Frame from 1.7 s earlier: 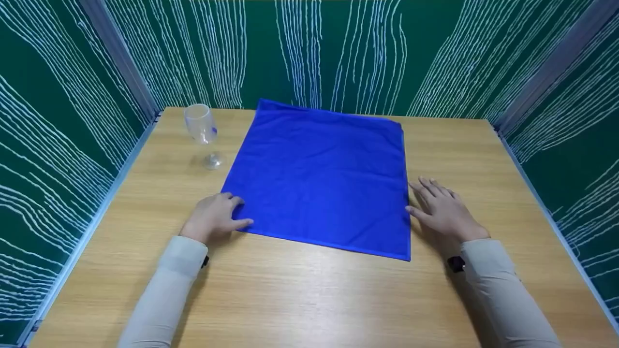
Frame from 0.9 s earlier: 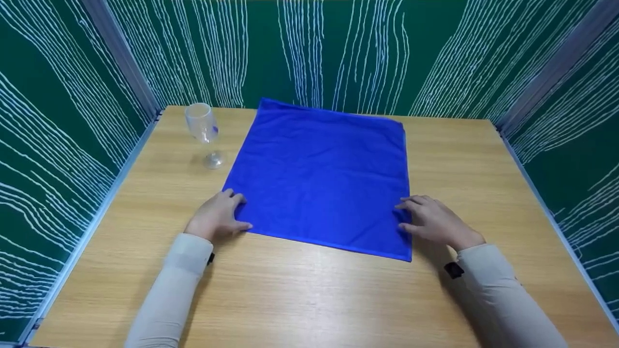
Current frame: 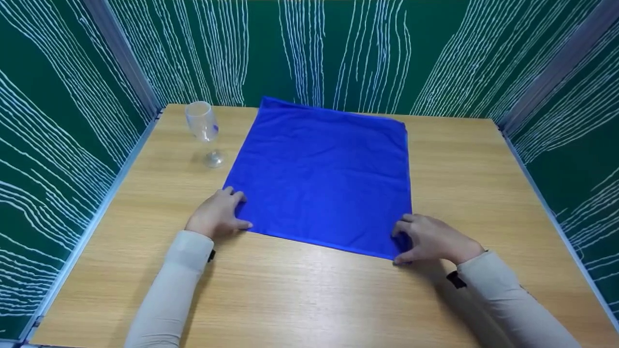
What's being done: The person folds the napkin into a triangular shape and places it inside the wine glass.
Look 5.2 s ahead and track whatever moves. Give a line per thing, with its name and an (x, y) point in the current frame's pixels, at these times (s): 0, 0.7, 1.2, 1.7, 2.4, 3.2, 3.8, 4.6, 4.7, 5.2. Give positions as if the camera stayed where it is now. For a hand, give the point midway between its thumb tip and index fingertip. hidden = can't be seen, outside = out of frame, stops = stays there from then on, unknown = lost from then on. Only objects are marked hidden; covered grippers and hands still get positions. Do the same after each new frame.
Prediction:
blue cloth napkin: (326, 175) (325, 174) (325, 172) (324, 171) (321, 168) (317, 166) (314, 163) stops
right hand: (408, 249) (419, 242) (423, 227) (412, 203) (391, 175) (359, 158) (348, 148) (346, 150) (353, 151) (380, 154)

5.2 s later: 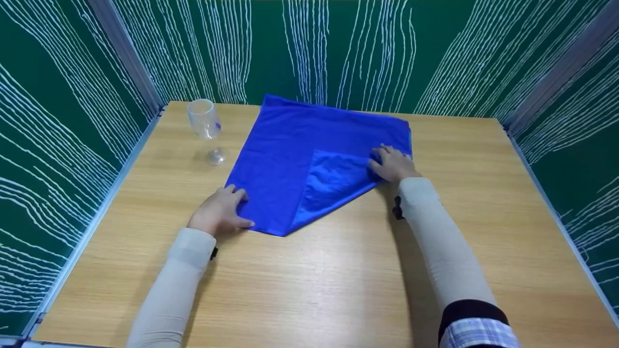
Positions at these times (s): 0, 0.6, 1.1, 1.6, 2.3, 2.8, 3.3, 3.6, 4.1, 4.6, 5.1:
blue cloth napkin: (314, 160) (315, 161) (318, 163) (322, 164) (331, 166) (335, 168) (338, 172) (343, 175) stops
left hand: (263, 210) (264, 210) (275, 199) (289, 197) (291, 190) (289, 188) (289, 186) (288, 187) (289, 188) (289, 189) (275, 185)

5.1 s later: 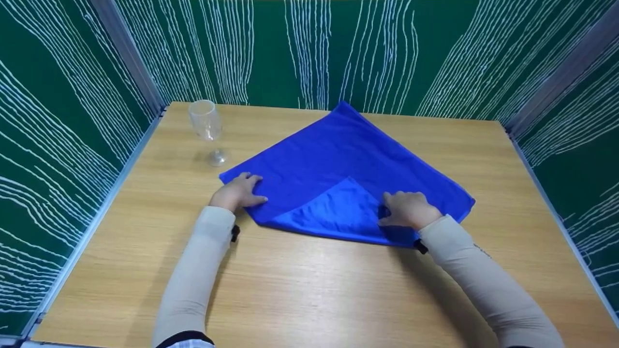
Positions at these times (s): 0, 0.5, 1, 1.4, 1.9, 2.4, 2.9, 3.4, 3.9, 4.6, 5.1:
left hand: (276, 186) (253, 186) (252, 185) unknown
right hand: (396, 214) (396, 214) (390, 208) (380, 191) (376, 186) (373, 157) (374, 150) (375, 158) (386, 166) (391, 175) (394, 183)

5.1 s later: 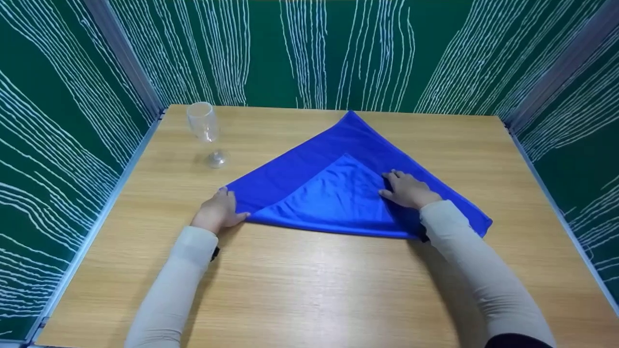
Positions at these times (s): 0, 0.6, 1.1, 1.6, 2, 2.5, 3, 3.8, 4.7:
left hand: (252, 200) (250, 206) (249, 211) (235, 197) stops

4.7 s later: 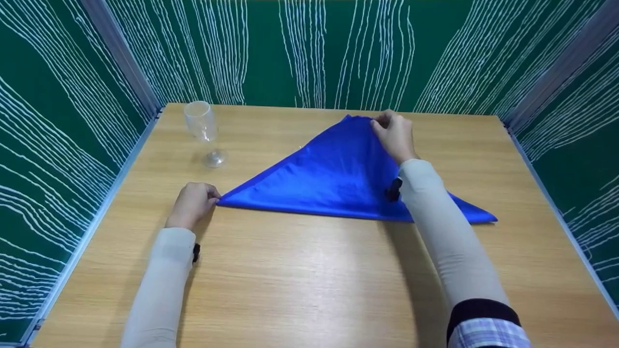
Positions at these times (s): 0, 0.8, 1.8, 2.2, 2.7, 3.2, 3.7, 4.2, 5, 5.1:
right hand: (385, 119) (378, 145) (390, 166) (390, 171) (377, 162) (372, 147) (381, 131) (380, 143) (404, 160) (406, 158)

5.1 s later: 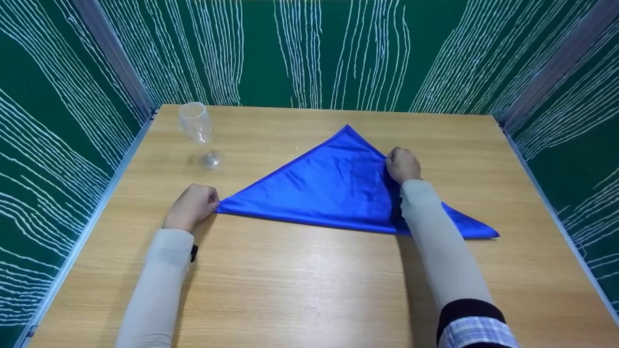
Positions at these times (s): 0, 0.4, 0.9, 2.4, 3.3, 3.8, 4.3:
left hand: (231, 202) (229, 200) (229, 204) (308, 159) (307, 155) (316, 161) (351, 203)

